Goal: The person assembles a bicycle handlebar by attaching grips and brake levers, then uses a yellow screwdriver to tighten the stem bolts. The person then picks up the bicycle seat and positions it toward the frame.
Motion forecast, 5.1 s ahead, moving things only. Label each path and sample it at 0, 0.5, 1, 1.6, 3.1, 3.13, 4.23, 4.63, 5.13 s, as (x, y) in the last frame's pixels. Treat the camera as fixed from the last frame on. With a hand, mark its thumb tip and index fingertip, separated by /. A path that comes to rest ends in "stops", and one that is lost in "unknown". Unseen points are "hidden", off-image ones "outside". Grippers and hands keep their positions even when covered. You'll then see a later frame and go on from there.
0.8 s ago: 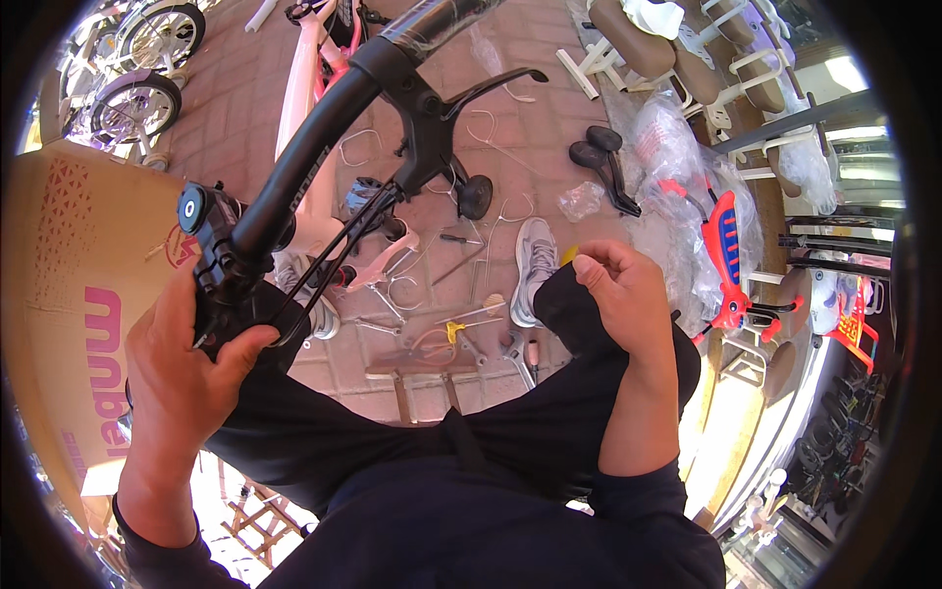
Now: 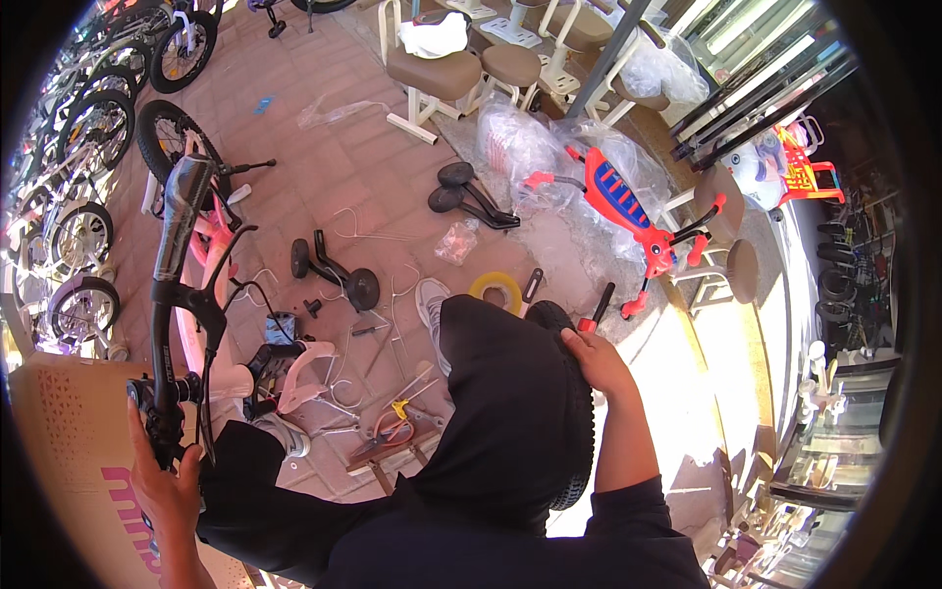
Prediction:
pink children's bicycle: (203, 361) (209, 347) (204, 365) (172, 356) (249, 303) (241, 295) (185, 177) (180, 190) (182, 222)
black bicycle wheel: (571, 398) (549, 422) (562, 425) hidden hidden hidden hidden hidden hidden
left hand: (186, 451)/(129, 399) (164, 455)/(119, 396) (191, 453)/(133, 394) (218, 429)/(154, 376) (337, 379)/(321, 367) (333, 374)/(315, 362) (218, 340)/(210, 320) (210, 334)/(202, 318) (205, 338)/(194, 323)
right hand: (562, 333)/(571, 343) (554, 400)/(544, 384) (586, 415)/(564, 393) (256, 326)/(222, 268) (259, 374)/(253, 304) (243, 348)/(244, 261) (368, 434)/(374, 428) (432, 410)/(439, 407) (443, 413)/(448, 411)

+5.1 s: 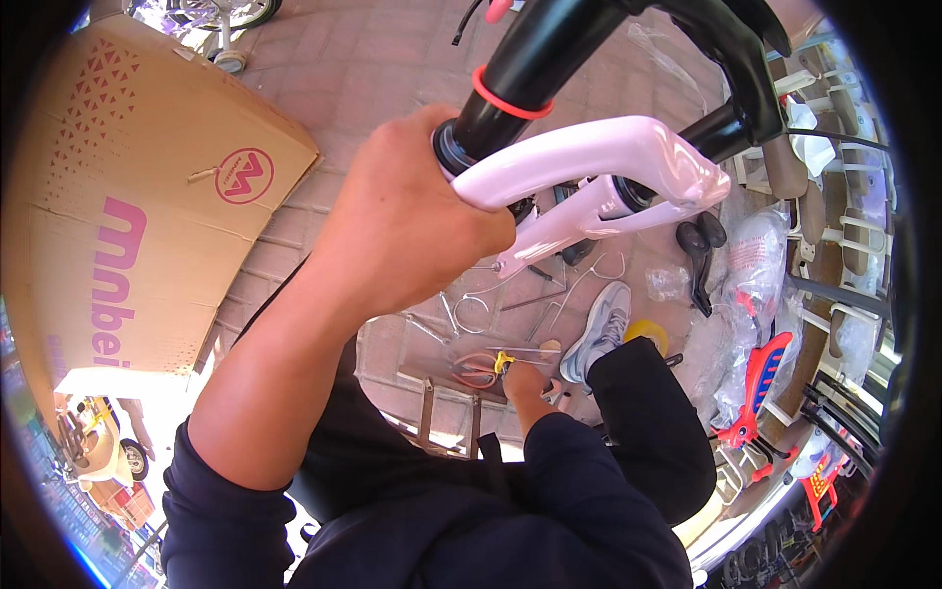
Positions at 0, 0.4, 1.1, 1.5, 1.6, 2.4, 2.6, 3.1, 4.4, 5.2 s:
pink children's bicycle: (648, 59) (646, 41) (655, 42) (667, 27) (677, 26) (621, 24) (631, 20) (648, 26) (588, 27) (626, 26)
metal socket wrench: hidden hidden hidden (479, 367) (467, 353) (432, 309) (436, 302) (645, 420) (496, 331) (497, 322)
left hand: (503, 218)/(481, 164) (498, 223)/(480, 166) (497, 226)/(477, 166) (509, 213)/(491, 159) (513, 212)/(496, 164) (492, 197)/(479, 153) (497, 201)/(484, 155) (511, 204)/(496, 166) (455, 201)/(455, 160) (471, 205)/(465, 164)
right hand: (510, 375)/(513, 374) (501, 375)/(506, 370) (511, 371)/(519, 365) (500, 373)/(501, 381) (494, 355)/(498, 362) (420, 320)/(431, 307) (430, 301)/(441, 292) (544, 322)/(547, 317) (488, 333)/(493, 332) (566, 290)/(562, 291)

